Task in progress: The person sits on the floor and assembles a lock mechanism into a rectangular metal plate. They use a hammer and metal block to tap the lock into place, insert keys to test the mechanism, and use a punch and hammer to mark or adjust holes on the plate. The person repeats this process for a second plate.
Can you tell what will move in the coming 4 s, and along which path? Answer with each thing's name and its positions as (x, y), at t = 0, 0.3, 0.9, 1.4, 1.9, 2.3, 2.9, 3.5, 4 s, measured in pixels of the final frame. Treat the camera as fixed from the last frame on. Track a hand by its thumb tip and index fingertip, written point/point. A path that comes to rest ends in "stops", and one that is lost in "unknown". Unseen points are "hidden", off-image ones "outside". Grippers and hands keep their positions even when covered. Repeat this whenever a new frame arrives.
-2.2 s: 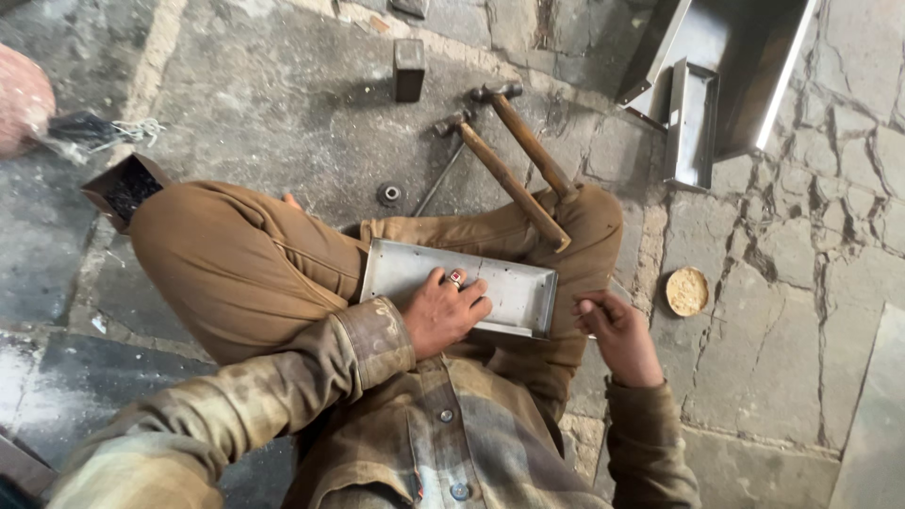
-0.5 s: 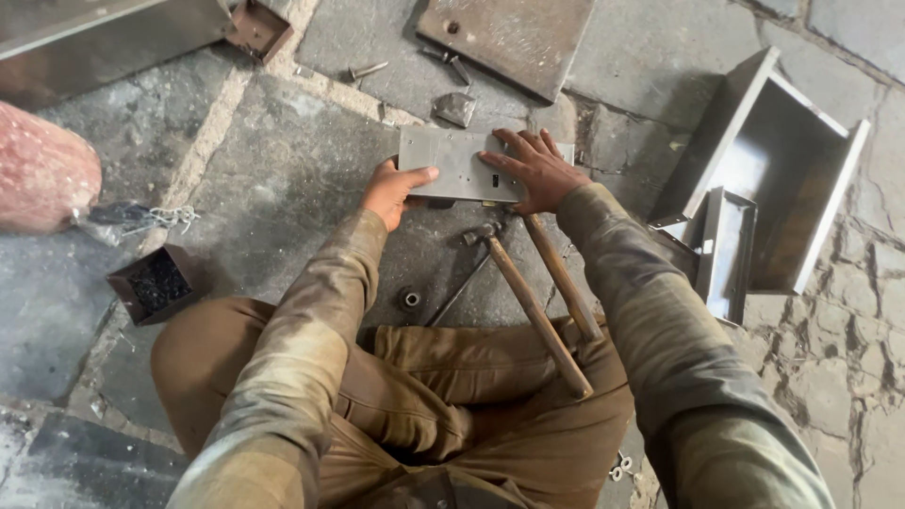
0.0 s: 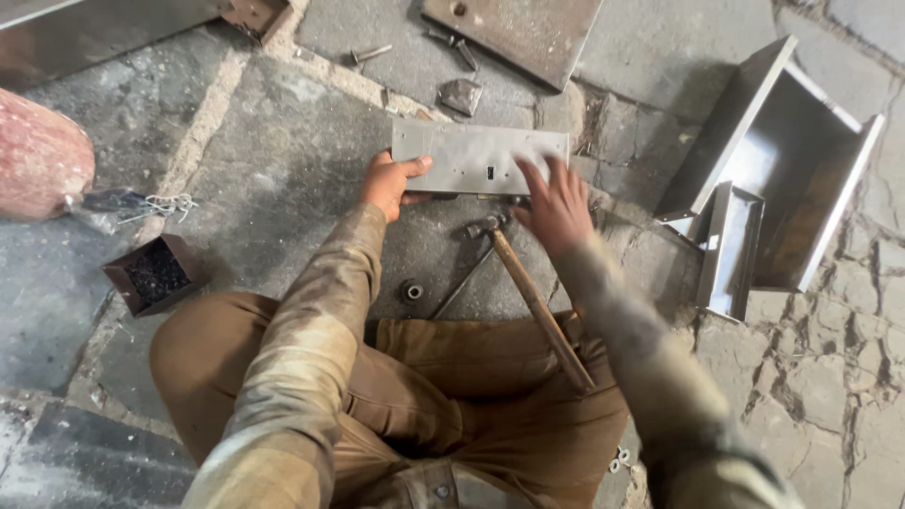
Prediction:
ball-peen hammer with wooden handle: (537, 303) (522, 297) (486, 229) (496, 233) (506, 230) (690, 255) (501, 241) (587, 195) (655, 181)
right hand: (513, 214)/(522, 160) (524, 328)/(536, 285) (494, 275)/(516, 231) (504, 284)/(525, 239) (507, 292)/(533, 248) (567, 297)/(611, 257) (538, 301)/(521, 276) (569, 283)/(580, 257) (600, 282)/(602, 261)

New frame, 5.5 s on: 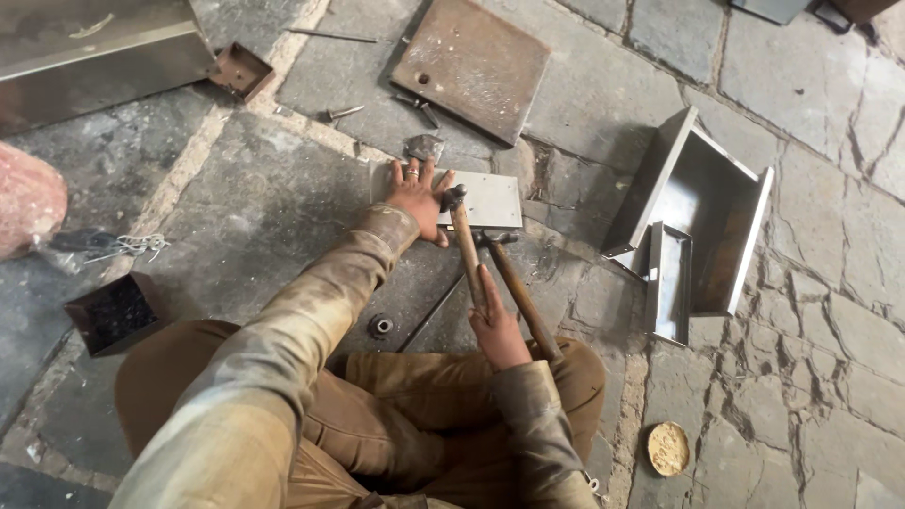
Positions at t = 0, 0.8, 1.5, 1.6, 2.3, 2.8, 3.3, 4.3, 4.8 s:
rectangular metal plate with lock: (447, 198) (400, 197) (402, 202) (401, 202) (399, 201) (399, 202) (398, 204) (465, 400) (430, 473)
ball-peen hammer with wooden handle: (470, 257) (513, 258) (610, 208) (677, 295) (479, 237) (489, 228) (496, 263) (491, 331) (491, 331)
left hand: (445, 238)/(452, 165) (389, 238)/(410, 173) (393, 244)/(416, 174) (393, 244)/(415, 174) (395, 244)/(416, 171) (395, 247)/(416, 175) (396, 249)/(416, 176) (187, 389)/(195, 369) (220, 261)/(232, 256)
right hand: (471, 313)/(490, 264) (489, 319)/(519, 280) (541, 291)/(527, 287) (507, 301)/(506, 284) (492, 302)/(495, 251) (496, 299)/(513, 247) (497, 322)/(515, 279) (477, 454)/(445, 422) (604, 495)/(599, 488)

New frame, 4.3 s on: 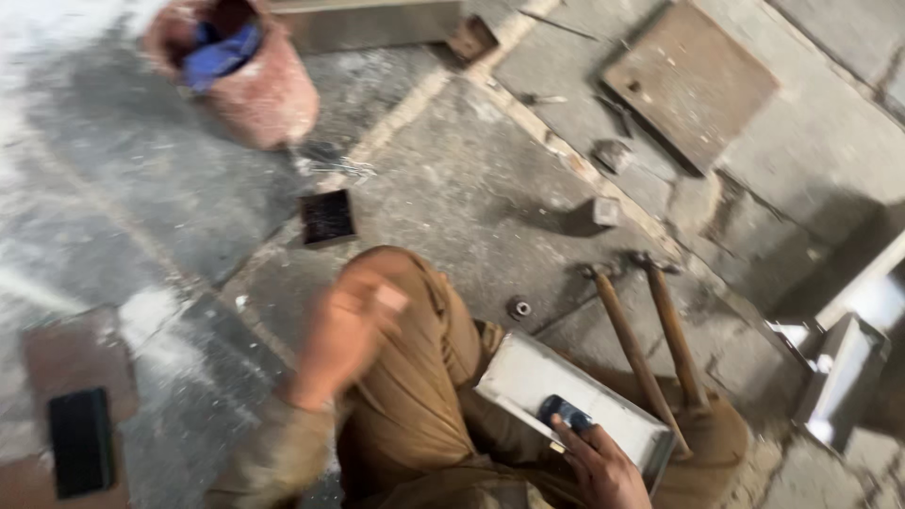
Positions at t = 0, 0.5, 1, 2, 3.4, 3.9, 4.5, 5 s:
rectangular metal plate with lock: (573, 407) (519, 459) (518, 433) (608, 396) (644, 396) (629, 370) (509, 150) (401, 116)
bunch of silver keys: hidden outside outside (633, 481) (600, 466) (590, 440) (528, 202) (420, 130)
left hand: (386, 299)/(394, 285) (403, 202)/(411, 200) (499, 461)/(556, 439) (568, 462)/(595, 419) (570, 429)/(602, 388) (566, 400)/(586, 368) (492, 188)/(494, 156) (404, 134)/(400, 110)
right hand: (578, 463)/(557, 420) outside outside (632, 491)/(645, 485) (613, 424)/(599, 427) (609, 400)/(598, 412) (579, 307)/(599, 272) (710, 401)/(716, 366)

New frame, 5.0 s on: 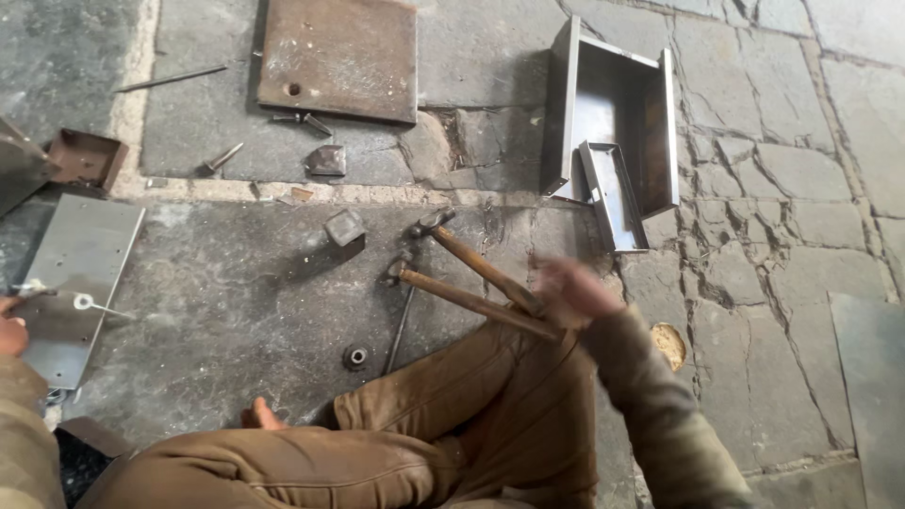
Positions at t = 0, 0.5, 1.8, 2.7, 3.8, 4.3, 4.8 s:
rectangular metal plate with holes: (612, 197) (622, 190) (298, 372) (454, 433) stops
long thin metal punch: (400, 325) (400, 325) hidden outside (606, 368) (541, 429) (553, 356)
left hand: (92, 307)/(68, 283) (188, 308)/(196, 272) (359, 419)/(303, 316) (521, 467)/(529, 456) (483, 464)/(459, 376) stops
right hand: (548, 293)/(533, 263) (633, 205)/(621, 208) (466, 341)/(460, 349) (568, 463)/(546, 501) (586, 361)/(570, 371) (525, 419)/(522, 412) (556, 330)/(542, 346)

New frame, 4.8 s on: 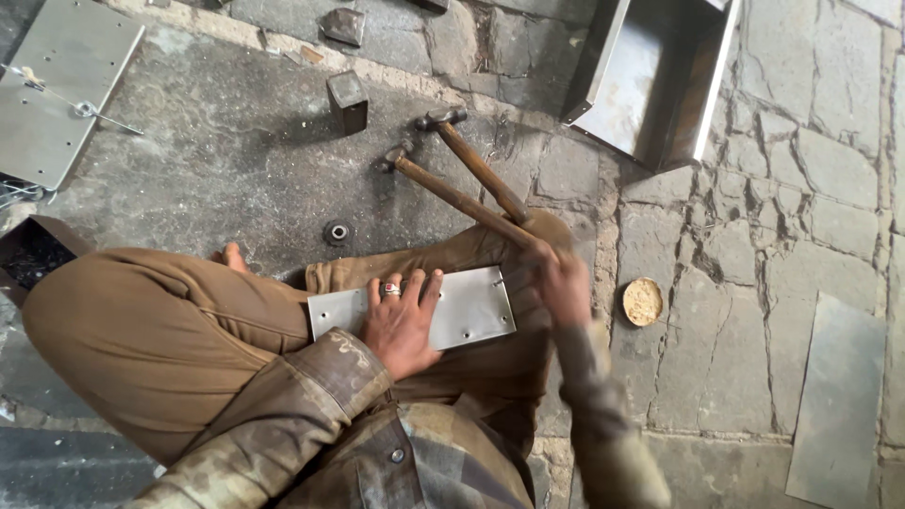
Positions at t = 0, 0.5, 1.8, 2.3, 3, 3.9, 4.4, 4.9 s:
long thin metal punch: (530, 273) (496, 297) (501, 299) (514, 303) (556, 346) (518, 393) (491, 364) (526, 294)
left hand: (437, 350)/(436, 269) (438, 352)/(435, 269) (432, 344)/(433, 267) (437, 350)/(434, 270) (443, 352)/(434, 270) (438, 352)/(435, 273) (444, 349)/(435, 268) (415, 374)/(396, 270)
right hand: (540, 249)/(523, 263) (486, 268)/(485, 269) (493, 312)/(483, 303) (515, 291)/(504, 296) (528, 340)/(511, 343) (502, 365)/(496, 355) (485, 367)/(481, 368) (500, 286)/(483, 292)

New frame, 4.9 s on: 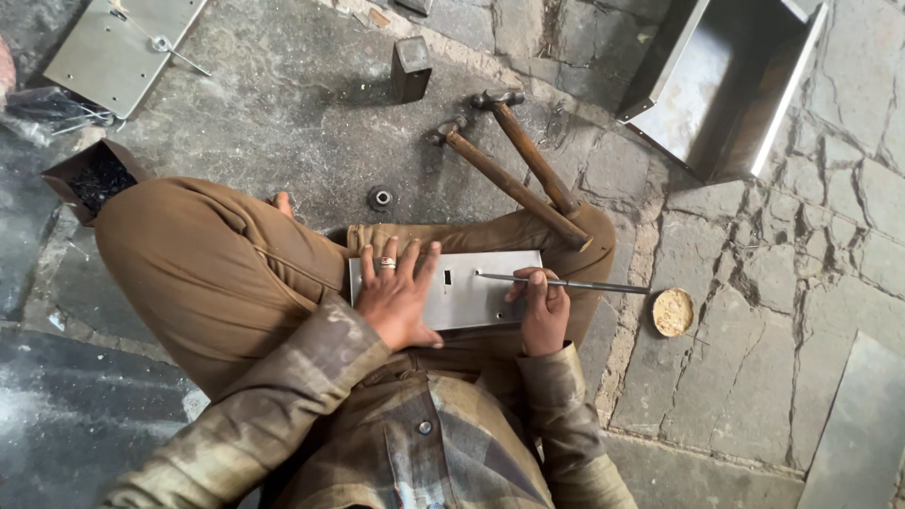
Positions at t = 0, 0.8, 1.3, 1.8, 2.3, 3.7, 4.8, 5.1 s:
rectangular metal plate with holes: (447, 291) (449, 291) (450, 291) (449, 290) (449, 291) (451, 293) (451, 290) (462, 220)
long thin metal punch: (563, 283) (495, 305) (528, 257) (446, 267) (516, 261) hidden (572, 322) (667, 393)
left hand: (440, 346)/(436, 241) (432, 338)/(435, 248) (430, 339)/(434, 252) (431, 341)/(431, 250) (422, 338)/(410, 247) (417, 317)/(415, 249) (486, 248)/(464, 253) (459, 223)/(452, 216)
right hand: (538, 272)/(519, 276) (492, 316)/(481, 304) (520, 245)/(503, 260) (469, 267)/(469, 262) (486, 260)/(468, 267) (413, 268)/(417, 261) (523, 292)/(514, 287) (637, 353)/(620, 328)

